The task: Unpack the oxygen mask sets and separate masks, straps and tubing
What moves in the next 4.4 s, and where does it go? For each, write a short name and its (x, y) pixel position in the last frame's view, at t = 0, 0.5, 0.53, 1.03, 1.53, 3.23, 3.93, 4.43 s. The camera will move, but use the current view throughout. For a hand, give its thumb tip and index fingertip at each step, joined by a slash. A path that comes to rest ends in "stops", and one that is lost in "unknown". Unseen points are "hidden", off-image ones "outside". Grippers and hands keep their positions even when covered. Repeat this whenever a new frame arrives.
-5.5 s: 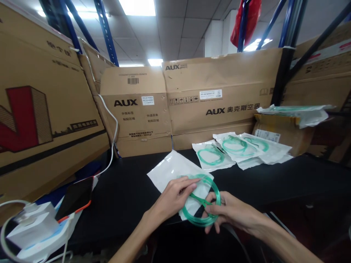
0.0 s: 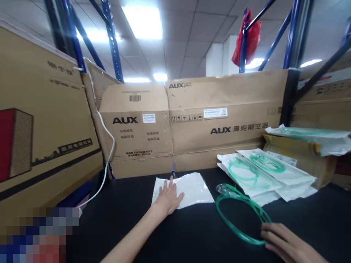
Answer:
white plastic pouch: (185, 190) (197, 177) stops
coiled green tubing: (242, 217) (210, 216) (210, 216) (207, 222) (205, 221) (176, 225) (188, 247) (188, 247)
clear oxygen mask: (228, 191) (226, 199) (226, 199) (233, 217) (240, 236) (250, 210) (211, 200) (223, 198)
green elastic strap: hidden (233, 214) (233, 214) (238, 246) (239, 262) (238, 223) (207, 224) (191, 228)
left hand: (185, 196)/(180, 185) (206, 183)/(202, 182) (210, 188)/(205, 190) (221, 246)/(220, 248) (237, 242)/(230, 244) (186, 255)/(188, 256) (203, 210)/(205, 214) (173, 224)/(174, 239)

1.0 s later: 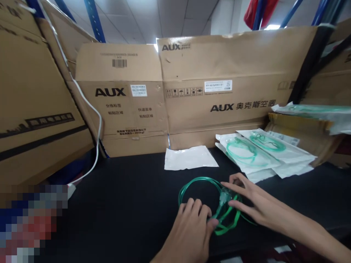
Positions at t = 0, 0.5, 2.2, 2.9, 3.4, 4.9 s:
coiled green tubing: (201, 199) (198, 198) (168, 202) (194, 222) stops
clear oxygen mask: (227, 194) (232, 211) (246, 189) (206, 179) (218, 177) (197, 198)
green elastic strap: (229, 219) (229, 234) (233, 201) (202, 202) (184, 204) (118, 213)
left hand: (213, 219)/(212, 220) (229, 217)/(222, 218) (177, 229)/(179, 229) (197, 189)/(199, 192) (164, 202)/(165, 214) (180, 236)/(183, 209)
right hand: (230, 199)/(220, 183) (236, 218)/(224, 198) (246, 186)/(239, 178) (207, 181)/(199, 171) (219, 179)/(213, 168) (199, 191)/(197, 182)

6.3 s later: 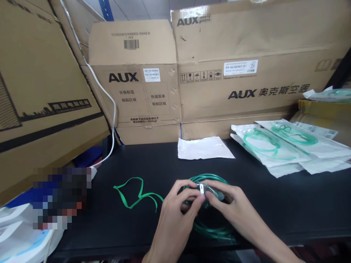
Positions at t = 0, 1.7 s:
clear oxygen mask: (208, 194) (171, 168)
small metal nose clip: (202, 189) (132, 230)
right hand: (205, 191)/(197, 183) (176, 174)/(173, 168)

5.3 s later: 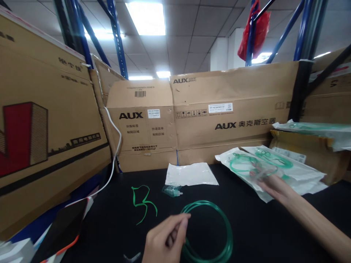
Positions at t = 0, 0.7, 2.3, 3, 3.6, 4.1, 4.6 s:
white plastic pouch: (247, 165) (207, 175) (191, 173) stops
coiled green tubing: (247, 165) (251, 180) (223, 238) (217, 233) (217, 231) (214, 234) (217, 232)
clear oxygen mask: hidden (222, 170) (209, 195) (218, 181) (247, 188) (260, 159) (262, 229)
green elastic strap: hidden (220, 165) (211, 185) (224, 178) (235, 184) (246, 168) (258, 238)
left hand: (185, 213)/(191, 212) (183, 163)/(181, 162) outside/(241, 254) (222, 243)/(218, 237) (241, 201)/(240, 208) (233, 209)/(243, 235) (183, 217)/(176, 200)
right hand: (254, 168)/(256, 166) (261, 184)/(258, 181) unknown

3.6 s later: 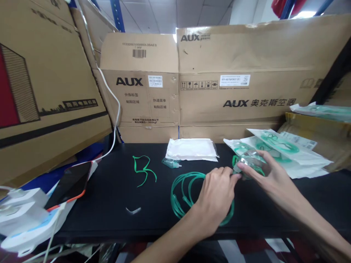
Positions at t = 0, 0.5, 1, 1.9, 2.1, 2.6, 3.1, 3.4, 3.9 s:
clear oxygen mask: (250, 165) (273, 137) (255, 202) (214, 168) (209, 171) (209, 176) (212, 178) (211, 179) (219, 173)
green elastic strap: (237, 161) (253, 147) (250, 208) (204, 176) (199, 177) (196, 184) (198, 189) (198, 191) (199, 184)
left hand: (239, 177)/(236, 182) (232, 182)/(236, 205) (180, 184)/(174, 170) (206, 182)/(214, 166) (198, 182)/(206, 168) (199, 181)/(201, 176) (199, 186)/(205, 188) (196, 186)/(203, 191) (191, 172)/(194, 174)
right hand: (239, 162)/(244, 154) (261, 136)/(262, 137) (251, 192)/(237, 188) (219, 162)/(211, 156) (215, 164)/(208, 157) (207, 171)/(201, 161) (203, 178)/(198, 166) (202, 178)/(199, 167) (216, 170)/(214, 160)

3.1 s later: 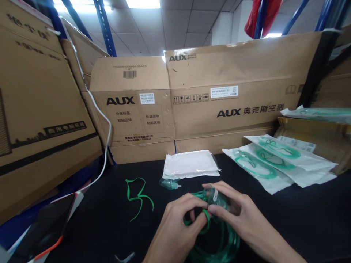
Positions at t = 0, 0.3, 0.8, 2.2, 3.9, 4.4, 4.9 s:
clear oxygen mask: (217, 200) (216, 202) (222, 194) (190, 183) (184, 183) stops
green elastic strap: (203, 218) (204, 220) (203, 211) (138, 183) (138, 178) stops
white plastic pouch: (282, 150) (282, 150) (282, 150) (282, 150) (282, 150) (282, 150) (286, 142)
oxygen mask with green strap and tubing: (279, 148) (279, 148) (279, 148) (279, 148) (279, 148) (278, 147) (279, 139)
left hand: (204, 214)/(211, 217) (201, 215)/(210, 220) (193, 198)/(196, 198) (141, 210)/(150, 197) unknown
right hand: (207, 205)/(200, 189) (207, 205)/(201, 188) (221, 193)/(217, 179) (194, 190)/(184, 184) (327, 174)/(325, 178) (294, 155)/(292, 154) (286, 147)/(282, 148)

